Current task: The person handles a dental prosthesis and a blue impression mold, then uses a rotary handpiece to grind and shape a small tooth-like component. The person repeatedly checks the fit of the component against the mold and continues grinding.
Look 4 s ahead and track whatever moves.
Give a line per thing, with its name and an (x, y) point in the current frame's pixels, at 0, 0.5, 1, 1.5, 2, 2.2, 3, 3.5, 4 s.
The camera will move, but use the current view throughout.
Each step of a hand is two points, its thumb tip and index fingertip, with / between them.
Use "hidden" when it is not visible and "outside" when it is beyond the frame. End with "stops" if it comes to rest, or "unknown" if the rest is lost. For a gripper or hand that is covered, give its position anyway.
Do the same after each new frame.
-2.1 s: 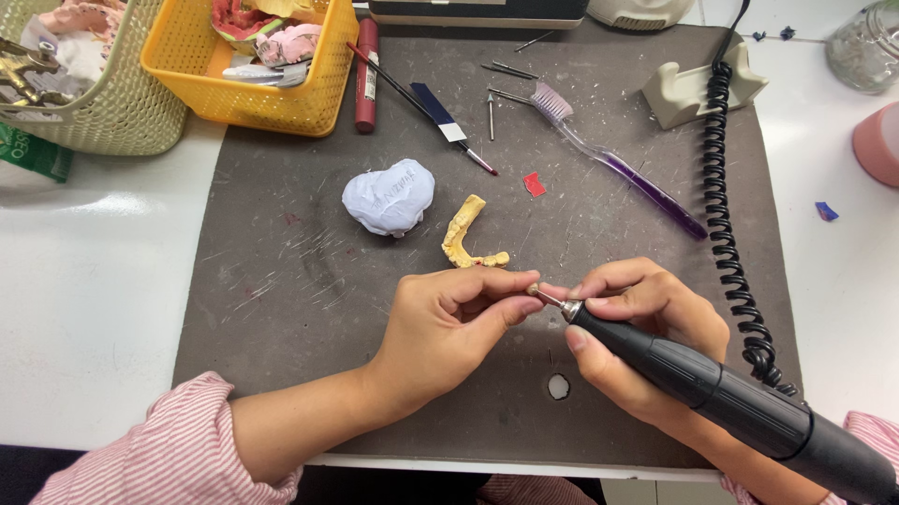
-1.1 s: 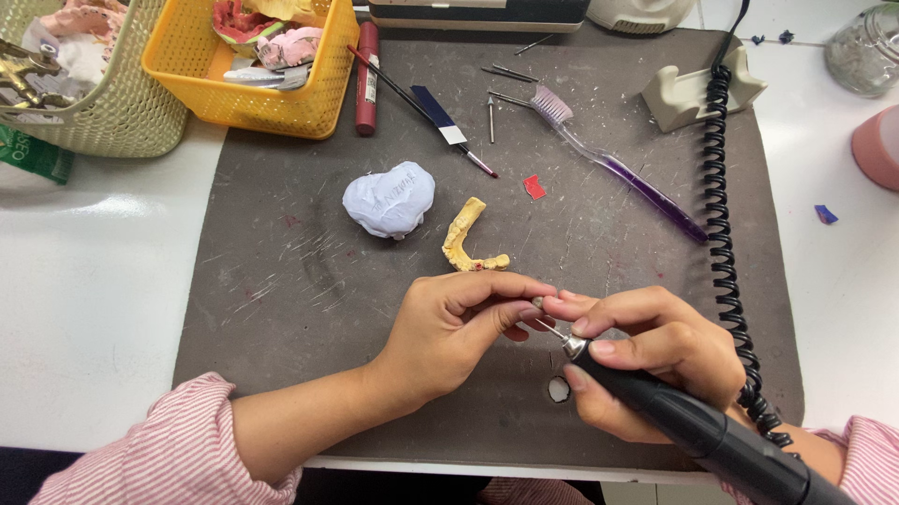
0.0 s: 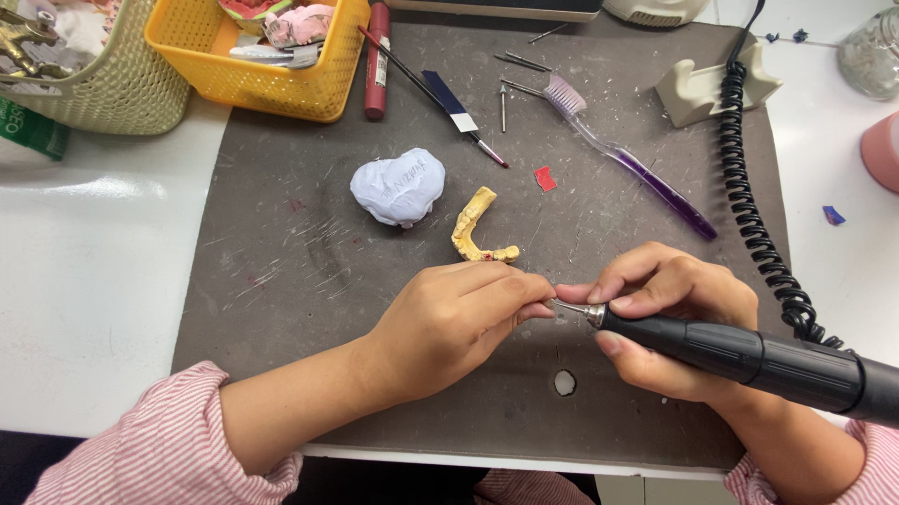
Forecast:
black rotary handpiece: (742, 355) (738, 358) (735, 359) (735, 358) (734, 355) (735, 362) (731, 383) stops
left hand: (539, 317)/(543, 293) (538, 315)/(544, 293) (537, 314)/(541, 295) (536, 314)/(540, 295) (537, 316)/(542, 297) (540, 314)/(537, 294) (536, 321)/(523, 307) stops
right hand: (603, 333)/(625, 311) (597, 334)/(620, 310) (594, 333)/(619, 311) (593, 332)/(618, 310) (594, 328)/(617, 309) (597, 334)/(619, 310) (582, 336)/(611, 316) (579, 335)/(606, 317) (578, 334)/(604, 317)

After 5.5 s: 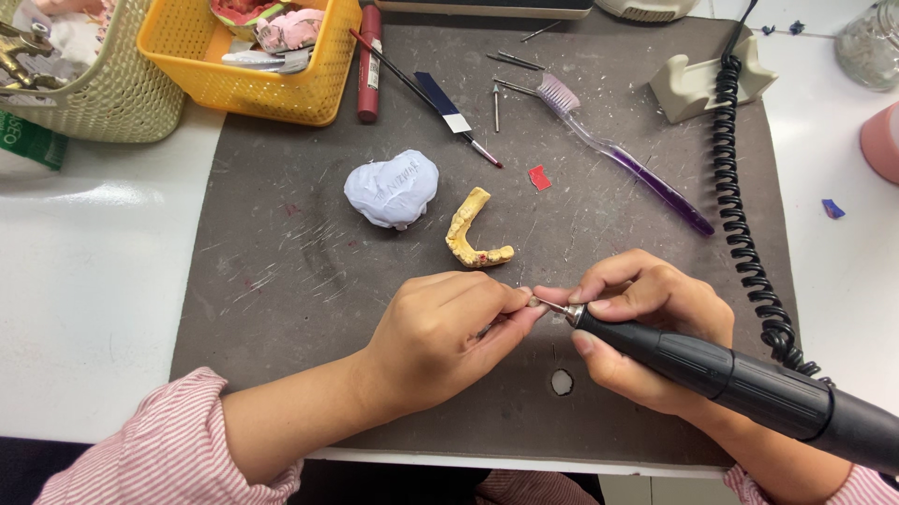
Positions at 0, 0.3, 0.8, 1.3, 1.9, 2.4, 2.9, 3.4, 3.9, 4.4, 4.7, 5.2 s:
black rotary handpiece: (728, 377) (728, 380) (736, 362) (736, 365) (737, 369) (728, 388) (725, 393) (721, 392) (722, 393) (716, 394) (713, 392) (734, 389)

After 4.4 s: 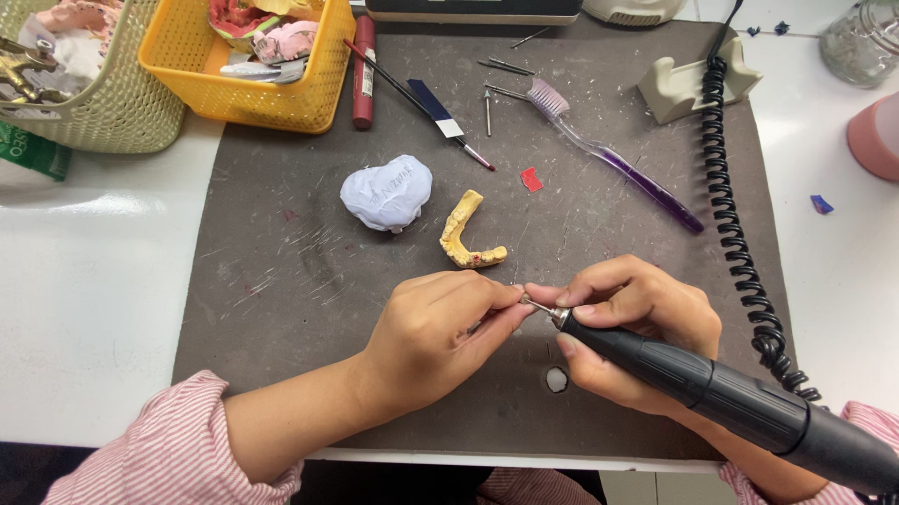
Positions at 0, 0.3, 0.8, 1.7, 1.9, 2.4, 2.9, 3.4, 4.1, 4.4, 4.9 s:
black rotary handpiece: (709, 389) (707, 387) (727, 383) (721, 383) (721, 384) (722, 386) (720, 392) (738, 370) stops
small tooth-like crown: (524, 299) (526, 298) (529, 304) (529, 304) (529, 304) (531, 305) stops
right hand: (561, 336)/(591, 317) (563, 331)/(595, 313) (580, 343)/(603, 319) (574, 341)/(599, 318) (576, 341)/(601, 319) (576, 337)/(604, 316) (573, 338)/(600, 315) (597, 347)/(618, 319) stops

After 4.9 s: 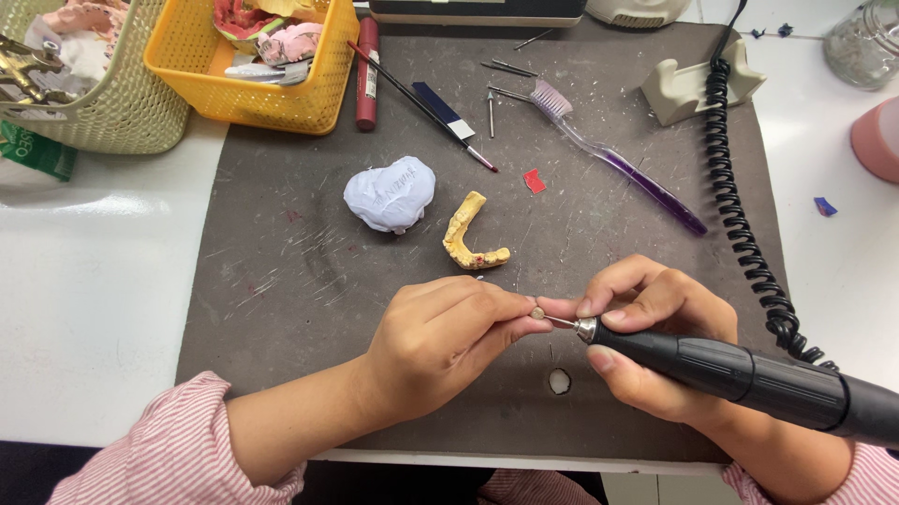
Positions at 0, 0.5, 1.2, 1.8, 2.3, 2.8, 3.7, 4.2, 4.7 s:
black rotary handpiece: (740, 376) (742, 378) (735, 388) (730, 388) (729, 389) (728, 387) (724, 395) stops
right hand: (598, 349)/(614, 325) (599, 355)/(617, 327) (589, 357)/(610, 329) (586, 352)/(607, 327) (584, 354)/(605, 329) (582, 350)/(605, 327) (576, 349)/(602, 325) stops

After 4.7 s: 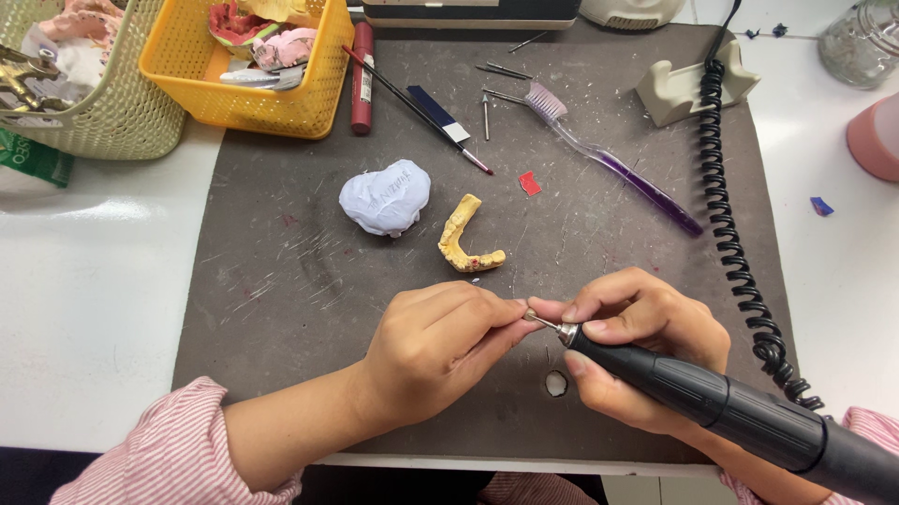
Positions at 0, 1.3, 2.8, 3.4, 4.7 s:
black rotary handpiece: (719, 403) (723, 401) (723, 402) (725, 402) (849, 190)
right hand: (570, 351)/(598, 329) (574, 350)/(604, 326) (575, 353)/(602, 327) (575, 352)/(605, 327) (706, 156)/(713, 171)

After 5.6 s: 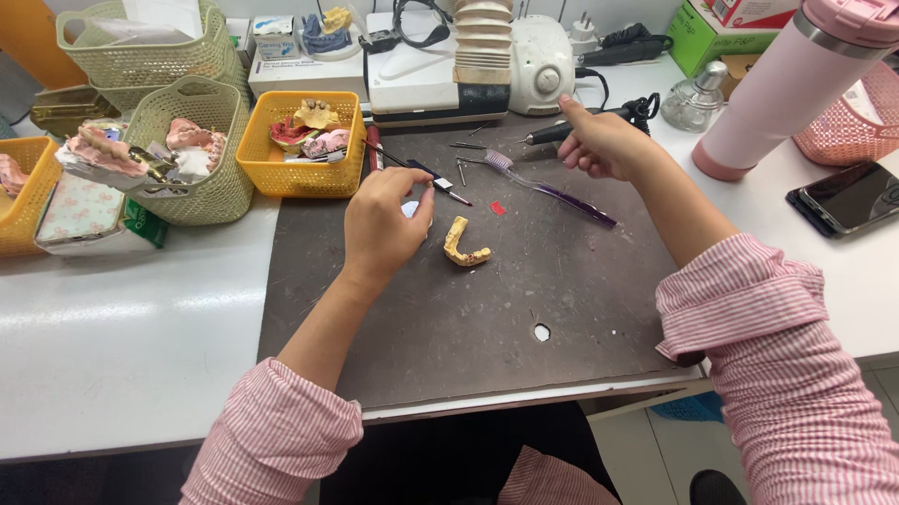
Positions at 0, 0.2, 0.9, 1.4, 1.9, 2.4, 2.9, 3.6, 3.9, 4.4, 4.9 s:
small tooth-like crown: hidden hidden (465, 215) (483, 240) (487, 243) (480, 265) (479, 263) (475, 262) (473, 262) (479, 276) (425, 265)
yellow dental arch model: (454, 244) (454, 244) (454, 244) (454, 244) (454, 244) (457, 251) (457, 248) (456, 245) (456, 248) (467, 264) (400, 254)
left hand: (437, 180)/(434, 166) (445, 183)/(442, 169) (460, 222)/(467, 210) (473, 248)/(483, 246) (472, 261)/(472, 208) (479, 280)/(481, 196) (480, 275)/(475, 180) (477, 273)/(470, 181) (474, 279)/(470, 188) (484, 289)/(483, 213) (428, 281)/(417, 214)
right hand: (532, 67)/(537, 147) (516, 19)/(539, 51) (499, 182)/(485, 157) (498, 252)/(489, 234) (497, 259)/(490, 243) (497, 269)/(488, 257) (493, 266)/(482, 255) (497, 269)/(476, 254) (501, 263)/(479, 252) (469, 189)/(483, 192) (431, 252)/(377, 219)

